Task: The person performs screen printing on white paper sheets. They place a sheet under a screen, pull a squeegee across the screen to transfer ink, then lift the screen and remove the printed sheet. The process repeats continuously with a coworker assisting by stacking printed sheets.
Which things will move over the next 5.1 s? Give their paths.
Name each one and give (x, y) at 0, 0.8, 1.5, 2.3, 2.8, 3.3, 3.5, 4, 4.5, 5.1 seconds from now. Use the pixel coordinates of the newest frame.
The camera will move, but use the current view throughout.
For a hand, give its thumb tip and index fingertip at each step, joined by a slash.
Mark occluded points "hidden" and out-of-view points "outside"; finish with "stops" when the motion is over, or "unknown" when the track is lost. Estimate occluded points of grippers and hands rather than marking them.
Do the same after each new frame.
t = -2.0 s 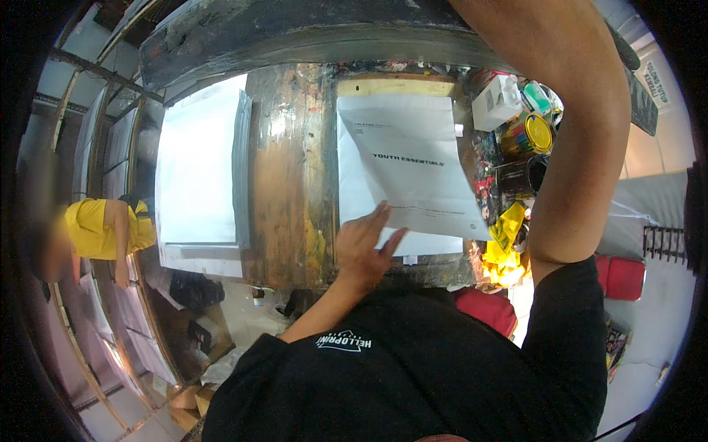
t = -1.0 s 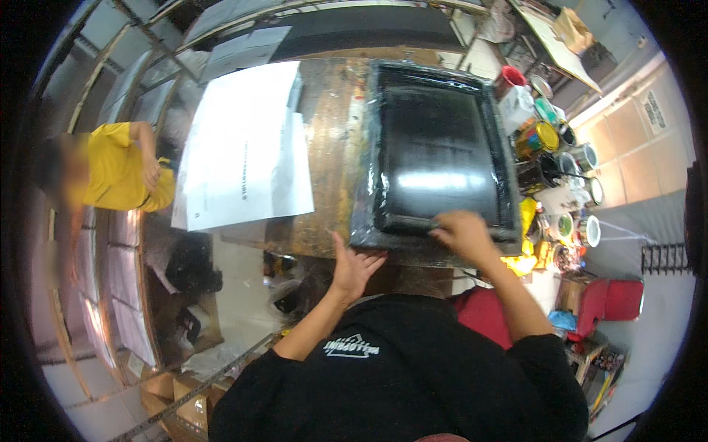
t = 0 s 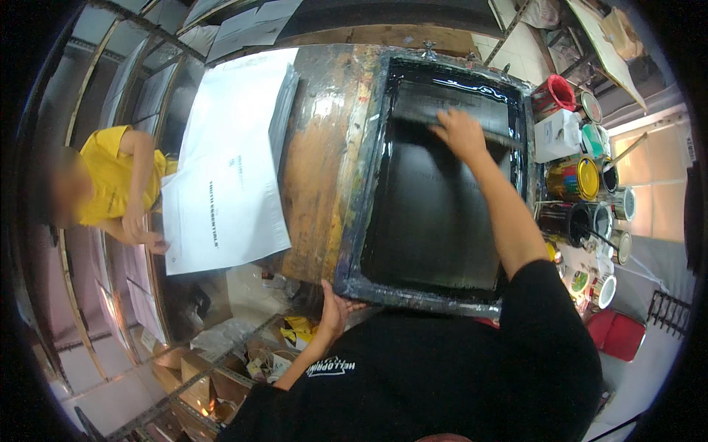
screen printing frame: (440, 182) (441, 176) (456, 28) (437, 227) (442, 182) (442, 183) (440, 184) (465, 230) (471, 74) (477, 86)
squeegee: (456, 129) (552, 168) (495, 222) (462, 250) (444, 224) (461, 92) (452, 163) (521, 242) hidden (614, 73)
white paper sheet: hidden (438, 204) (455, 185) (240, 184) (240, 184) (240, 184) (240, 184) (240, 184) hidden hidden
white paper sheet: hidden hidden (436, 268) (436, 268) (436, 268) (436, 268) (436, 268) (436, 268) (439, 190) (293, 176)
left hand: (320, 278)/(350, 273) (413, 290)/(393, 247) (416, 254)/(410, 223) (288, 306)/(346, 255) (329, 261)/(353, 272) (322, 278)/(349, 280) (324, 280)/(352, 275) (360, 306)/(383, 240) (423, 284)/(402, 241) (205, 214)/(197, 183)
right hand: (434, 130)/(442, 118) (538, 170)/(562, 130) unknown

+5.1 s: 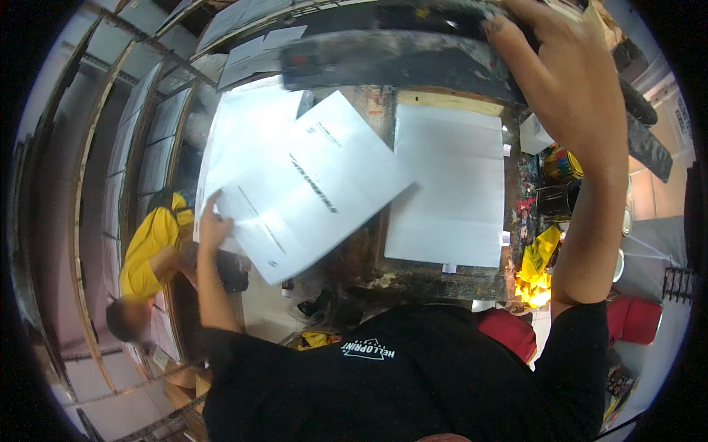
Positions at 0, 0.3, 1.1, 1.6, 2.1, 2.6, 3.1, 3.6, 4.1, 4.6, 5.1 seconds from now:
screen printing frame: (454, 61) (479, 138) (442, 183) (445, 182) (472, 191) (462, 63) (445, 45) (447, 183) (444, 184) (445, 183) (457, 190)
squeegee: (525, 33) (532, 121) (448, 151) (449, 137) (495, 201) (509, 29) (512, 7) (474, 222) (449, 215) (451, 105) (470, 260)
white paper sheet: (310, 186) (256, 200) (256, 200) (256, 200) (256, 200) hidden hidden hidden hidden hidden hidden
white paper sheet: (447, 186) (447, 186) (447, 186) (447, 186) (447, 186) (446, 185) (336, 184) (253, 169) stops
left hand: (224, 225)/(216, 196) (278, 199)/(263, 162) (347, 266)/(372, 275) (345, 277)/(367, 278) (335, 274)/(378, 227) (436, 270)/(411, 234) (249, 221)/(238, 192) (338, 285)/(371, 242) (349, 264)/(374, 274) (342, 280)/(365, 285) (316, 276)/(377, 262)
right hand: (487, 19)/(525, 36) (491, 120)/(508, 60) (428, 159)/(432, 142) (428, 141)/(436, 131) (465, 214)/(486, 198) (493, 18)/(531, 44) (498, 18)/(511, 4) (457, 229)/(471, 188) (430, 227)/(432, 205) (426, 106)/(436, 99) (445, 265)/(460, 247)

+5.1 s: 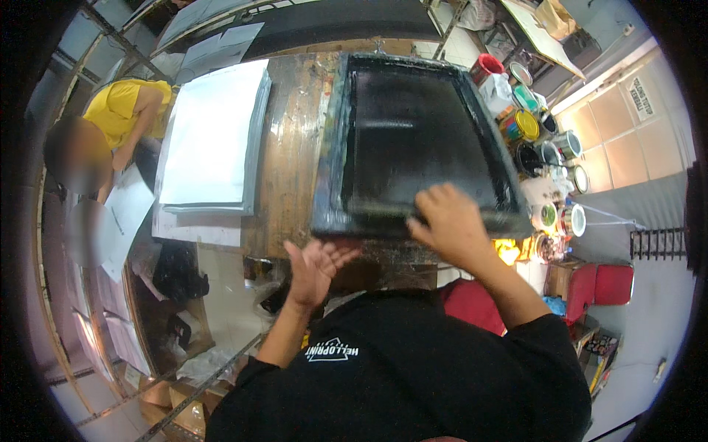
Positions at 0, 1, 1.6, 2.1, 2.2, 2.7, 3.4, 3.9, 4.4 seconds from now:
screen printing frame: (415, 146) outside (415, 107) (402, 154) (403, 157) (400, 160) (422, 104) outside (413, 41)
squeegee: (434, 212) hidden (453, 100) (411, 213) (411, 167) (409, 99) (465, 78) (464, 45) (463, 15)
white paper sheet: hidden (394, 141) (205, 141) (205, 141) (205, 141) (205, 141) hidden hidden hidden
white paper sheet: hidden hidden (396, 192) hidden hidden hidden (401, 176) (421, 126) (230, 147)
left hand: (282, 240)/(342, 227) (330, 194)/(317, 174) (279, 189)/(285, 152) (309, 239)/(333, 252) (308, 243)/(330, 258) (302, 255)/(322, 261) (393, 234)/(366, 198) (381, 187)/(368, 158) (197, 176)/(180, 150)
right hand: (410, 219)/(423, 201) outside (434, 119)/(445, 73) (393, 224)/(393, 201) (393, 181)/(393, 158) (387, 100)/(396, 93) (435, 77)/(451, 58) outside (444, 18)/outside

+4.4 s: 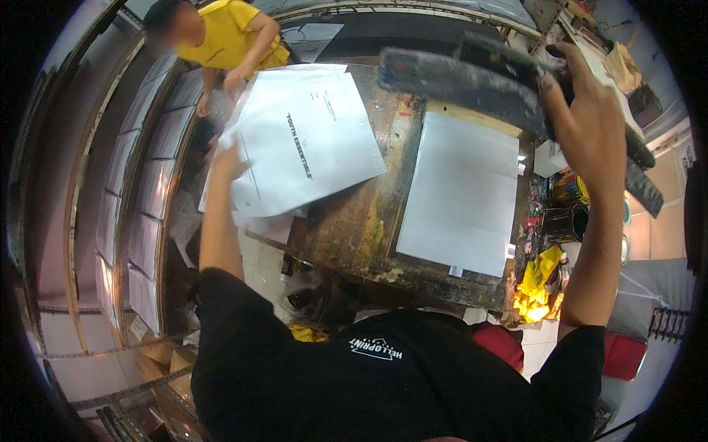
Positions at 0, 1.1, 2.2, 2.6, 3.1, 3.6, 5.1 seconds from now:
screen printing frame: (509, 97) (462, 196) (518, 81) (493, 23) (496, 94) (464, 186) (502, 161)
squeegee: (559, 83) (483, 109) (568, 68) (564, 83) (561, 95) (453, 271) (546, 150)
white paper sheet: (301, 144) (246, 93) hidden hidden hidden hidden hidden
white paper sheet: (460, 193) hidden (467, 196) (459, 183) (302, 126) (294, 119) (294, 119)
left hand: (263, 164)/(250, 134) (351, 268)/(373, 282) (438, 283)/(418, 242) (396, 221)/(387, 189) (293, 138)/(284, 107) (379, 250)/(391, 258) (441, 266)/(427, 221)
right hand: (543, 83)/(558, 50) (463, 105)/(472, 103) (549, 51)/(565, 70) (548, 15)/(559, 24) (565, 90)/(570, 57) (451, 279)/(454, 262) (525, 142)/(542, 121)

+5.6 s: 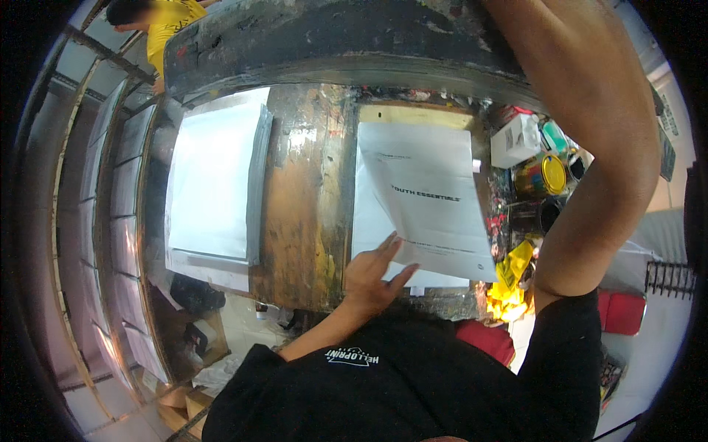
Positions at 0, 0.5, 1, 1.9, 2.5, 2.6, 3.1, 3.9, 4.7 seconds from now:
screen printing frame: (376, 46) (394, 96) (417, 210) (414, 205) (418, 234) (413, 209) (383, 45) (414, 218) (415, 203)
squeegee: (498, 146) (509, 54) (421, 296) (424, 189) (483, 212) (489, 177) (447, 255) (422, 291) (425, 105)
white paper sheet: (423, 199) (247, 179) (248, 166) (248, 166) (248, 166) hidden hidden hidden hidden
white paper sheet: (431, 278) (431, 278) (431, 278) (431, 278) (431, 278) (413, 219) (414, 200) (243, 125) (243, 125)
left hand: (402, 272)/(389, 242) (175, 201)/(159, 186) (315, 294)/(354, 292) (313, 307)/(338, 301) (394, 299)/(372, 257) (398, 301)/(372, 264) (356, 254)/(340, 224) (303, 298)/(348, 290) (310, 306)/(332, 309)
right hand: outside/(497, 19) (474, 52)/(479, 13) (401, 304)/(409, 288) (402, 181)/(413, 169) (443, 216)/(470, 183) (456, 181)/(474, 125) (491, 0)/(529, 41) (403, 301)/(412, 283) (400, 110)/(409, 103)

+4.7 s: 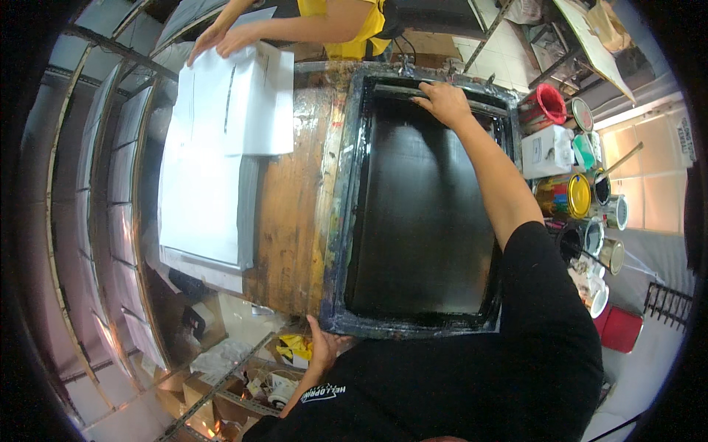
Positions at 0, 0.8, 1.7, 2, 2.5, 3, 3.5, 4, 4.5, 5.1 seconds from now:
screen printing frame: (423, 204) (432, 311) (467, 233) (482, 188) (464, 229) (445, 133) (407, 119) (399, 195) (417, 267) (423, 204)
squeegee: (440, 97) (500, 315) (642, 275) hidden (642, 250) hidden (551, 291) (472, 311) (440, 317) (431, 188)
white paper sheet: (409, 311) (409, 311) (425, 214) (426, 214) (423, 215) (418, 209) (247, 181) (238, 173) stops
left hand: (306, 314)/(330, 312) (377, 329)/(366, 268) (396, 302)/(386, 277) (384, 275)/(368, 257) (377, 267)/(375, 263) (328, 245)/(322, 229) (162, 137)/(152, 126) (414, 287)/(421, 267) (255, 332)/(331, 303) (311, 300)/(338, 301)
right hand: (412, 101)/(423, 94) (464, 317)/(498, 284) unknown

